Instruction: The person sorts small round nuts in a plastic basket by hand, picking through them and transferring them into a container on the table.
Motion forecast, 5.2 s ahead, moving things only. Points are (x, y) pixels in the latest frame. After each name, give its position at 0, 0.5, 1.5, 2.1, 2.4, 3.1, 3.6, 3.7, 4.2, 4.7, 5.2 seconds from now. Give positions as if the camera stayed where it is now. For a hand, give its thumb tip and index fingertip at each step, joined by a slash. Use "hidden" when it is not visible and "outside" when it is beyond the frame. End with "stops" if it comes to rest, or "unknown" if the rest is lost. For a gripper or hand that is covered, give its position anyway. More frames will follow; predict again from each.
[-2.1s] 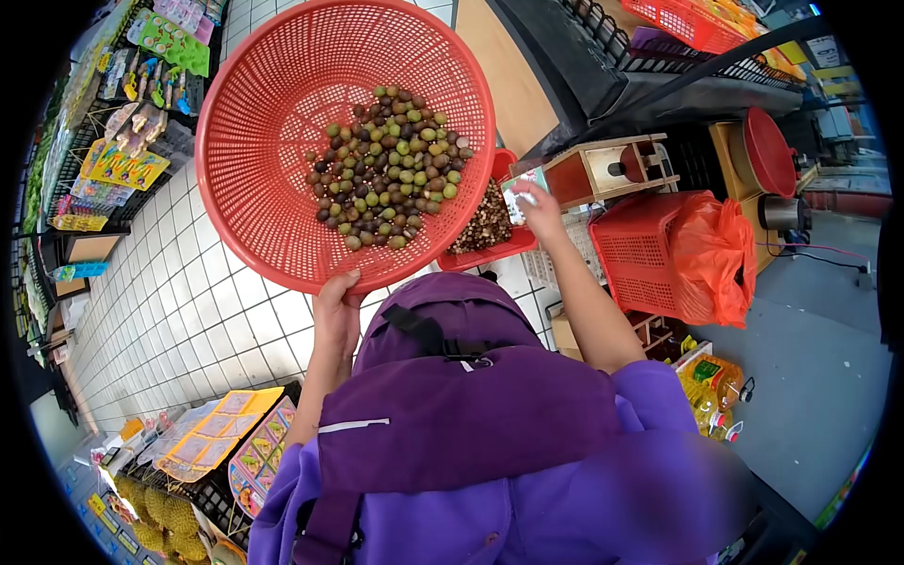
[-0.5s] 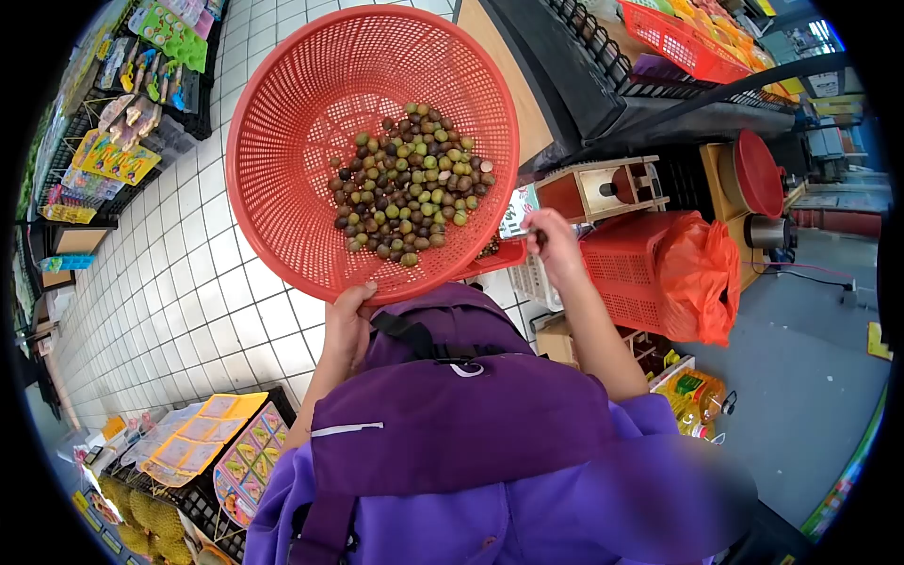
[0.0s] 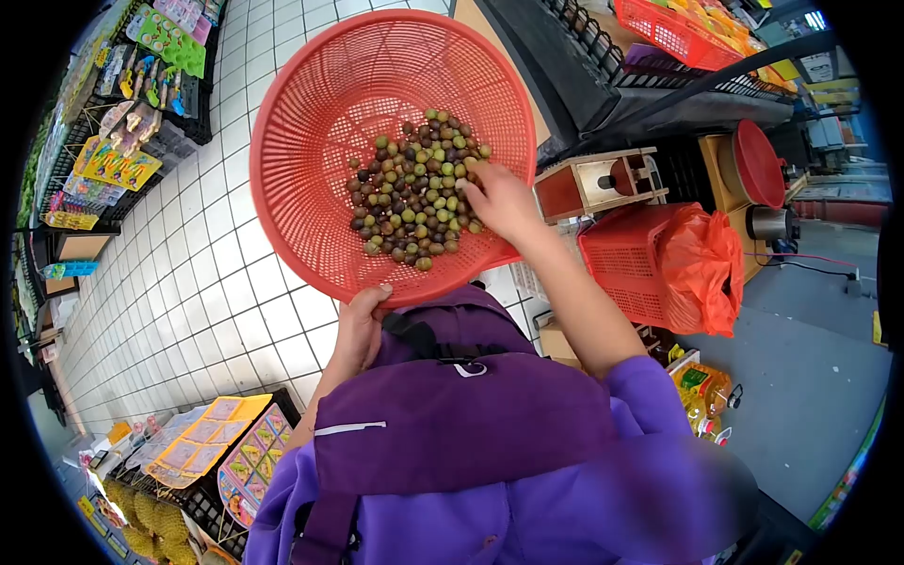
round red plastic basket of nuts: (393, 158) (400, 163) (412, 162) (412, 160) (412, 161) (376, 166) (409, 164) (406, 164) (409, 155) (398, 161) (402, 161)
left hand: (382, 288)/(381, 268) (391, 288)/(396, 266) (403, 294)/(400, 268) (403, 295)/(401, 268) (401, 294)/(397, 268) (374, 292)/(377, 277) (395, 296)/(396, 273) (395, 294)/(396, 270) stops
right hand: (467, 184)/(479, 165) (427, 260)/(412, 235) (425, 172)/(429, 162) (429, 155)/(429, 158) (399, 186)/(403, 174) (530, 198)/(532, 183) (426, 209)/(428, 204) (430, 214)/(426, 205) (396, 209)/(389, 196) (429, 194)/(426, 194) (479, 231)/(475, 227)

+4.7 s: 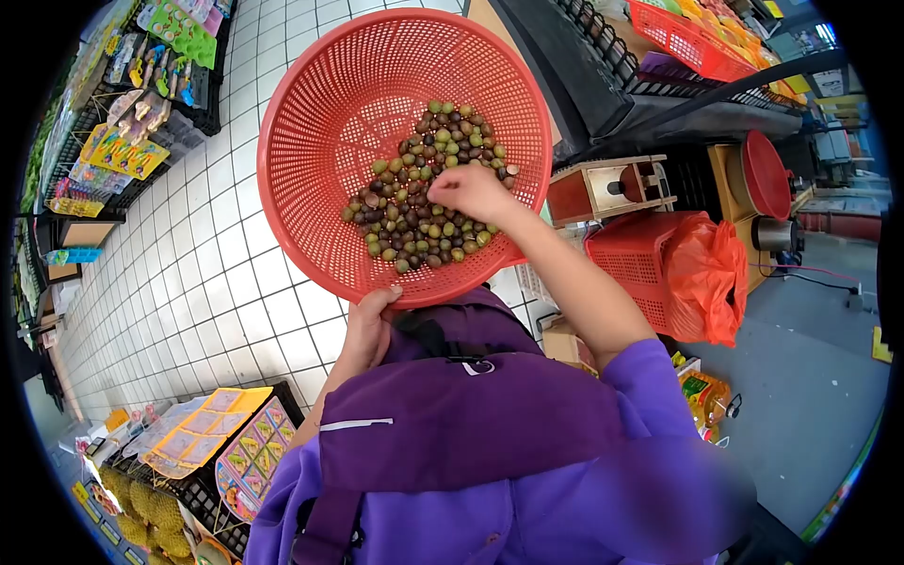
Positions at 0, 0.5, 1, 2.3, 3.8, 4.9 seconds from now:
round red plastic basket of nuts: (404, 158) (408, 159) (362, 150) (390, 146) (419, 153) (424, 162)
left hand: (394, 291)/(391, 264) (396, 290)/(394, 265) (360, 273)/(365, 256) (379, 273)/(392, 273) (403, 286)/(400, 261) (409, 290)/(405, 263)
right hand: (434, 193)/(431, 193) (483, 232)/(479, 228) (487, 185)/(489, 180) (418, 238)/(410, 224) (454, 218)/(459, 203) (456, 198)/(446, 179)

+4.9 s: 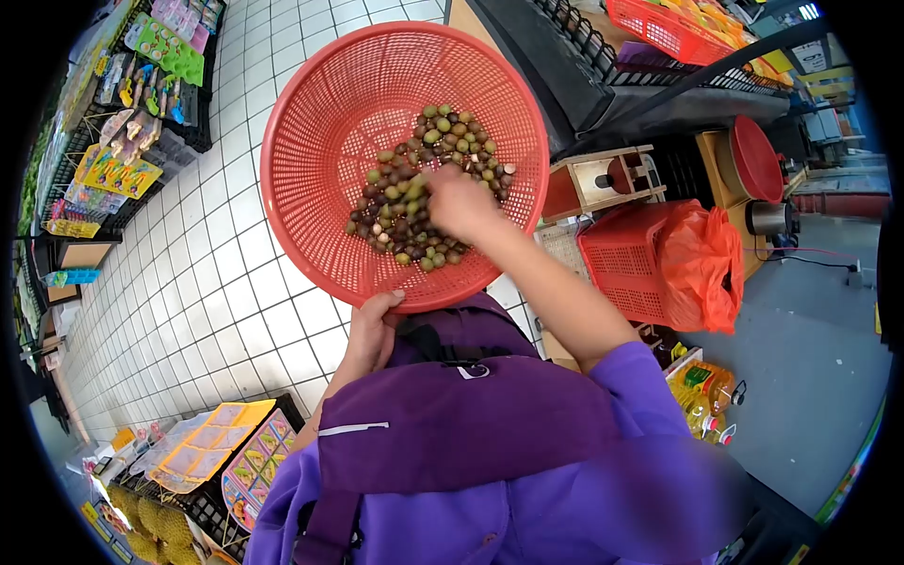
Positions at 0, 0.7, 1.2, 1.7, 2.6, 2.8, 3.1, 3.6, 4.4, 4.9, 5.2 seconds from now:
round red plastic basket of nuts: (405, 167) (408, 162) (405, 161) (410, 165) (360, 167) (351, 165) (379, 163) (411, 176) (415, 178) (408, 175) (396, 173)
small pale nut: hidden hidden hidden hidden hidden hidden hidden hidden (381, 250) (396, 223) (406, 206)
left hand: (397, 293)/(393, 268) (396, 296)/(393, 272) (392, 292)/(391, 268) (397, 292)/(394, 271) (353, 289)/(355, 274) (341, 289)/(343, 274) (370, 293)/(371, 273) (391, 301)/(394, 281) (393, 300)/(393, 278) (392, 300)/(396, 277) (384, 296)/(386, 275)
right hand: (439, 200)/(429, 182) (452, 156)/(462, 150) (437, 184)/(433, 173) (431, 186)/(435, 179) (524, 205)/(524, 192) (507, 217)/(505, 204) (499, 157)/(494, 144) (396, 222)/(395, 209) (477, 211)/(477, 205) (372, 245)/(360, 236) (416, 214)/(408, 199)

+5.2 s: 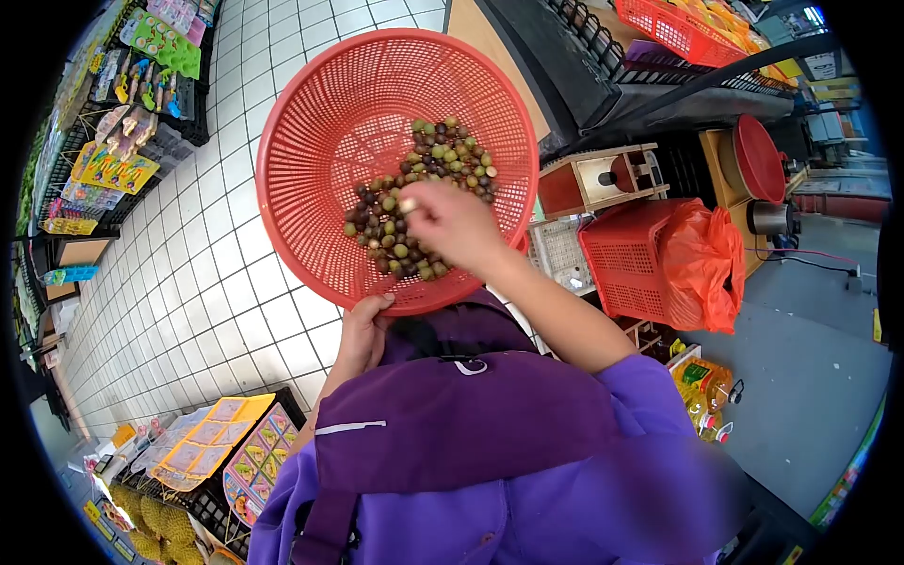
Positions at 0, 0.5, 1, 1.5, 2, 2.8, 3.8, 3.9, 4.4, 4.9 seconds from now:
round red plastic basket of nuts: (397, 171) (376, 165) (416, 181) (422, 181) (425, 183) (403, 175) (382, 167) (389, 168) (393, 168) (403, 166)
left hand: (385, 297)/(387, 275) (368, 290)/(376, 272) (390, 294)/(407, 290) (398, 293)/(412, 286) (398, 300)/(411, 285) (389, 294)/(402, 282) (376, 290)/(386, 269) (382, 289)/(390, 278) (388, 294)/(395, 277) (390, 296)/(399, 287)
right hand: (418, 215)/(410, 199) (525, 197)/(529, 174) (450, 156)/(435, 143) (392, 252)/(392, 201) (453, 172)/(444, 166) (473, 185)/(470, 178) (473, 195)/(466, 175) (415, 226)/(408, 216) (418, 231)/(423, 211) (408, 250)/(405, 239)

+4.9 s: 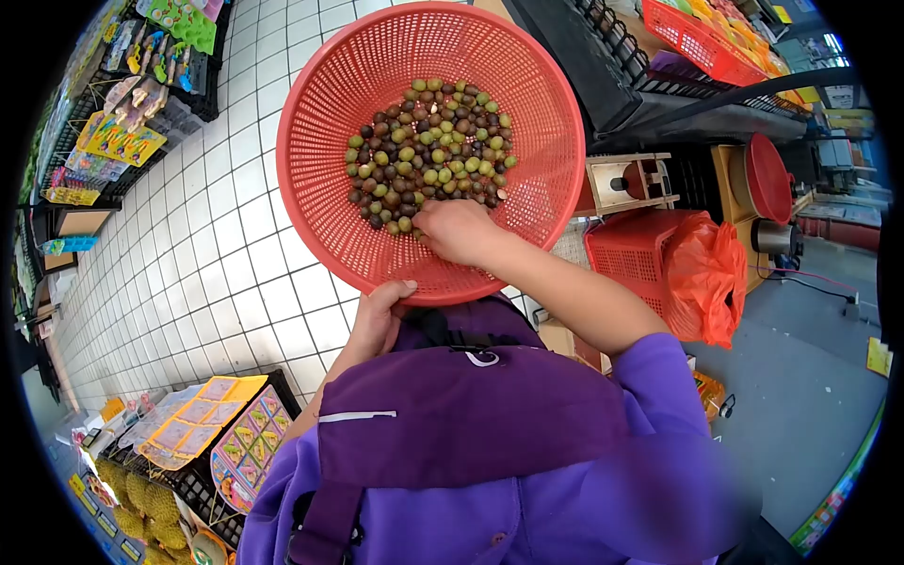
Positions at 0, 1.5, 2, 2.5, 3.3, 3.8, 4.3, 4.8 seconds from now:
round red plastic basket of nuts: (431, 153) (419, 153) (437, 161) (425, 154) (451, 170) (407, 160) (435, 168) (431, 164)
left hand: (407, 283)/(416, 274) (393, 279)/(397, 255) (406, 289)/(411, 268) (400, 277)/(405, 259) (420, 298)/(427, 281) (396, 289)/(397, 265) (410, 298)/(415, 276) (408, 293)/(411, 267)
right hand: (426, 238)/(424, 226) (576, 184)/(579, 169) (452, 125)/(450, 114) (579, 202)/(580, 193) (395, 181)/(391, 167) (561, 223)/(570, 209) (402, 209)/(406, 165) (520, 185)/(503, 172)

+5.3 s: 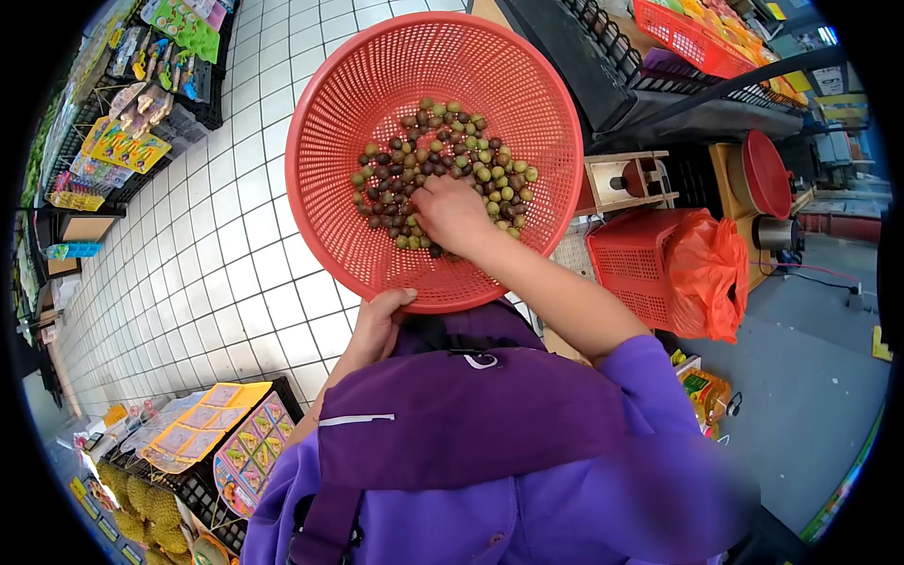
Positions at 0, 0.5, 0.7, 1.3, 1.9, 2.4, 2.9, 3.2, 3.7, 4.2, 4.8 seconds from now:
round red plastic basket of nuts: (434, 162) (412, 160) (406, 157) (424, 158) (419, 150) (414, 150) (426, 156) (427, 157) (421, 150) (427, 150) (480, 146)
small olive-brown nut: hidden (477, 193) (550, 221) hidden hidden hidden hidden hidden hidden hidden hidden
left hand: (406, 293)/(413, 277) (397, 285)/(398, 266) (394, 284)/(395, 264) (401, 288)/(398, 263) (401, 280)/(400, 255) (395, 280)/(399, 260) (402, 293)/(400, 265) (401, 290)/(400, 264) (399, 279)/(401, 258) (399, 282)/(402, 262) (439, 277)/(440, 255)
right hand: (425, 212)/(423, 202) (480, 201)/(477, 183) (546, 229)/(548, 211) (496, 184)/(509, 172) (517, 197)/(519, 179) (516, 189)/(512, 173) (475, 173)/(486, 163) (482, 180)/(494, 167) (540, 194)/(551, 178) (560, 197)/(570, 173) (501, 246)/(495, 219)

